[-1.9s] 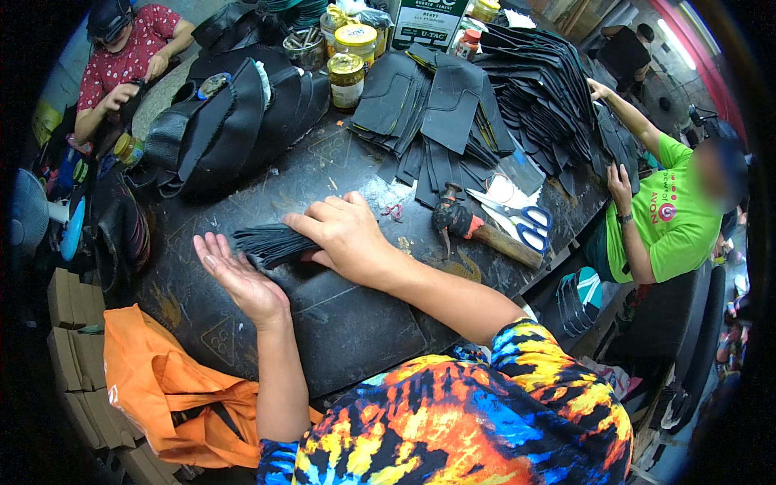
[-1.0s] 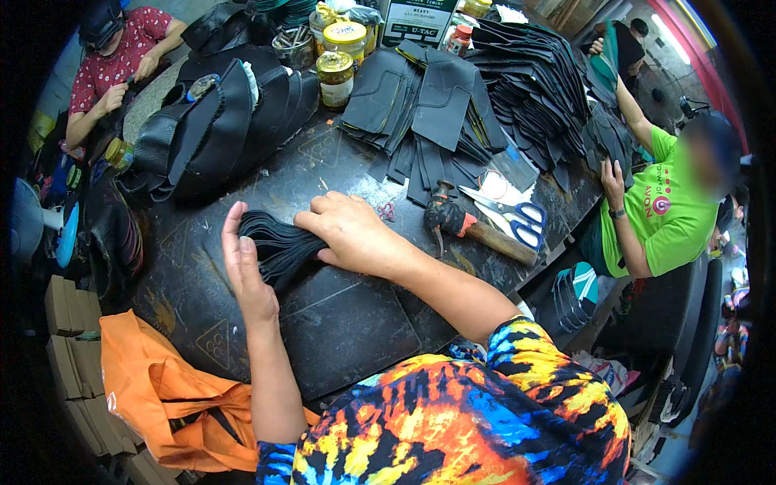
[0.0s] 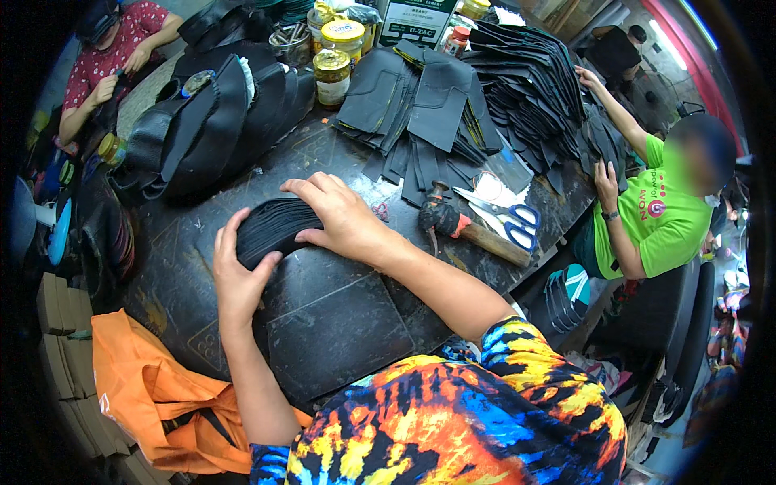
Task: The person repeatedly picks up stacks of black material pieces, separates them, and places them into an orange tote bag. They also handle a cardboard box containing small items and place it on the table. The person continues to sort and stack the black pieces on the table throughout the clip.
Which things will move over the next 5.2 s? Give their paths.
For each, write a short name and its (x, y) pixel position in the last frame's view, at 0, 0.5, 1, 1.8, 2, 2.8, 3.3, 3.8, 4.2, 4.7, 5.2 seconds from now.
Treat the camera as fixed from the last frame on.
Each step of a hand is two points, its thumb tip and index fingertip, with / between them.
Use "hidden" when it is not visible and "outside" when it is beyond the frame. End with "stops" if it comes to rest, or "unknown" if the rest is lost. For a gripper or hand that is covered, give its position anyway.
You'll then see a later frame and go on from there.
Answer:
stack of black rectangular strips: (281, 226) (279, 233) (278, 227) (327, 184) (339, 178) stops
orange tote bag: (167, 400) (167, 400) (167, 400) (167, 400) (166, 396) (177, 401) (181, 385) (189, 375) (191, 375) (199, 335) (200, 330)
black and yellow insole piece: hidden hidden hidden hidden hidden hidden hidden hidden hidden (244, 325) (691, 173)
left hand: (278, 256)/(245, 207) (277, 249)/(248, 216) (256, 232)/(258, 217) (225, 395)/(199, 373) (198, 417)/(169, 409) (119, 421)/(103, 403) (118, 431)/(108, 416) (131, 439)/(110, 419) (121, 424)/(116, 409) (132, 337)/(133, 322) (139, 332)/(141, 320)
right hand: (303, 241)/(289, 193) (305, 249)/(295, 210) (280, 254)/(288, 216) (290, 225)/(277, 192) (253, 373)/(228, 356) (205, 264)/(198, 254) (153, 350)/(145, 346) (136, 344)/(127, 348) (140, 352)/(132, 344) (267, 294)/(258, 284) (689, 162)/(686, 128)

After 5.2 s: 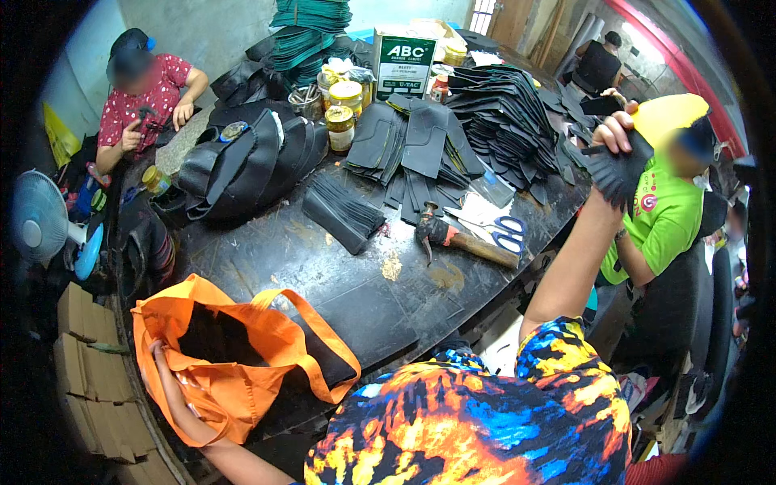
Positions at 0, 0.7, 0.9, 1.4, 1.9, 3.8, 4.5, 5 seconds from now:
orange tote bag: (218, 358) (214, 357) (215, 356) (221, 354) (219, 350) (226, 352) (180, 390) (167, 393)
black and yellow insole piece: (649, 136) (738, 239) (743, 270) (749, 280) (732, 232) (675, 287) (287, 345) (232, 304)
left hand: (157, 354)/(160, 345) (158, 344)/(157, 334) (162, 346)/(159, 335) (175, 345)/(166, 332) (185, 338)/(172, 323) (161, 347)/(161, 343) (164, 423)/(156, 394) (135, 440)/(127, 419)
right hand: (645, 127)/(631, 96) (740, 236)/(738, 227) (748, 270)/(749, 248) (749, 240)/(749, 244) (713, 224)/(722, 223) (696, 219)/(694, 233) (291, 305)/(276, 315) (228, 327)/(218, 308)

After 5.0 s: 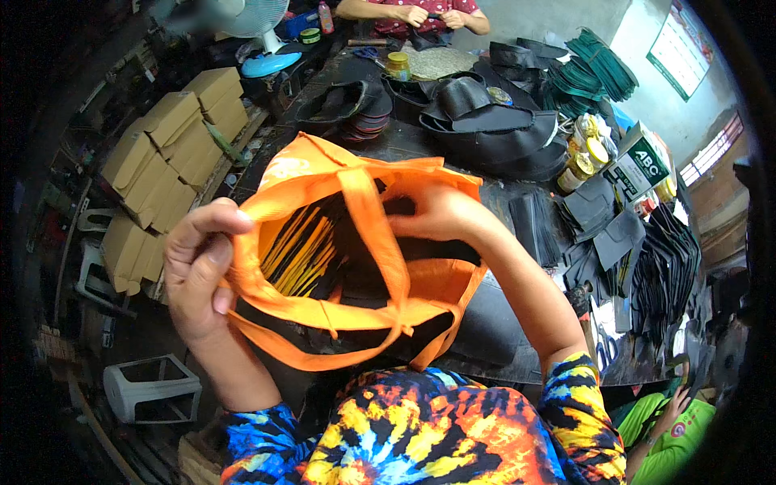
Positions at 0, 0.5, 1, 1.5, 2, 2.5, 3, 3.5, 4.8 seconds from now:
stack of black rectangular strips: (536, 228) (536, 228) (536, 228) (536, 228) (536, 228) (536, 228) (536, 228) (536, 228) (566, 227)
orange tote bag: (352, 242) (345, 245) (363, 265) (334, 263) (383, 267) (347, 260) (273, 231) (293, 241) (293, 241)
left hand: (223, 238)/(241, 213) (173, 268)/(178, 247) (200, 295)/(189, 249) (145, 270)/(145, 237) (275, 258)/(265, 219) (347, 270)/(347, 247) (264, 238)/(267, 230) (452, 324)/(467, 275) (507, 225)/(504, 218)
right hand: (388, 231)/(386, 208) (278, 248)/(271, 237) (264, 204)/(251, 193) (259, 252)/(243, 236) (275, 281)/(261, 257) (400, 298)/(406, 223) (316, 329)/(307, 261) (554, 316)/(566, 293) (519, 247)/(544, 208)

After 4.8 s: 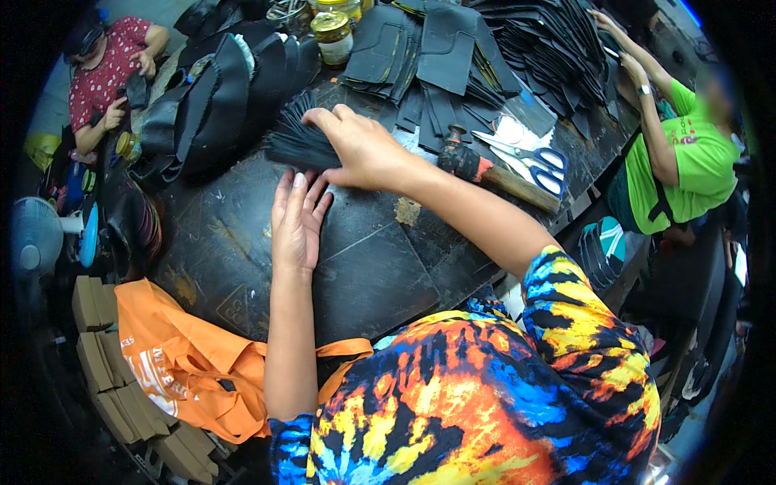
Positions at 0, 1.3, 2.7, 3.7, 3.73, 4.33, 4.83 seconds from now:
stack of black rectangular strips: (313, 141) (313, 188) stops
left hand: (292, 177)/(298, 162) (335, 187)/(316, 171) (331, 223)/(264, 174) (323, 243)/(260, 201) (322, 243)/(261, 201) (319, 242)/(266, 203) (318, 244)/(272, 207)
right hand: (326, 178)/(309, 120) (545, 182)/(547, 157) (447, 247)/(446, 239) stops

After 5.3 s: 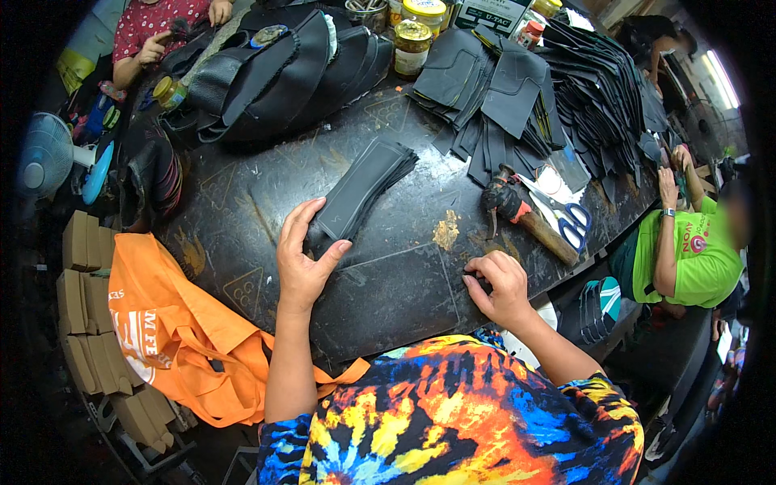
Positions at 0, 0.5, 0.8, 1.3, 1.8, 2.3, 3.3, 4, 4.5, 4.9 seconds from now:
stack of black rectangular strips: (365, 190) (365, 190) (365, 190) (365, 190) (365, 190) (365, 190) (340, 177) (330, 174) (325, 188) (326, 186)
left hand: (352, 244)/(321, 201) (350, 238)/(321, 200) (351, 237)/(322, 201) (351, 239)/(308, 195) (325, 228)/(294, 191) (371, 189)/(332, 137) (360, 164)/(339, 148) (312, 182)/(332, 161) (327, 199)/(328, 171) (338, 198)/(329, 172)
right hand: (469, 279)/(473, 271) (470, 279)/(473, 271) (470, 278)/(473, 270) (468, 279)/(472, 272) (467, 279)/(473, 272) (466, 278)/(471, 272) (454, 254)/(454, 232) (340, 163)/(342, 137) (341, 186)/(349, 167) (339, 185)/(355, 160)

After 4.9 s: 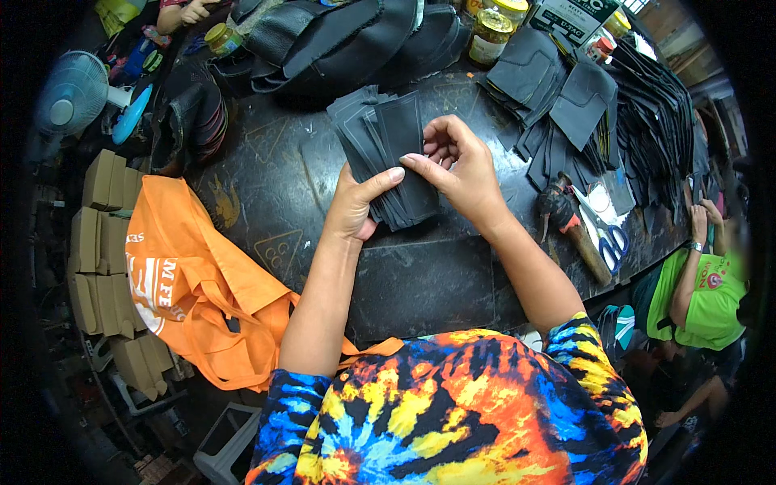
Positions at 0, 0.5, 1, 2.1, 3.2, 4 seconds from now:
left hand: (400, 172)/(392, 144) (399, 168)/(391, 143) (397, 170)/(389, 143) (376, 164)/(390, 145) (402, 169)/(390, 143) (395, 168)/(387, 143)
right hand: (403, 159)/(424, 137) (409, 155)/(428, 134) (405, 160)/(420, 138) (411, 156)/(413, 140) (424, 141)/(423, 122) (431, 135)/(424, 116)

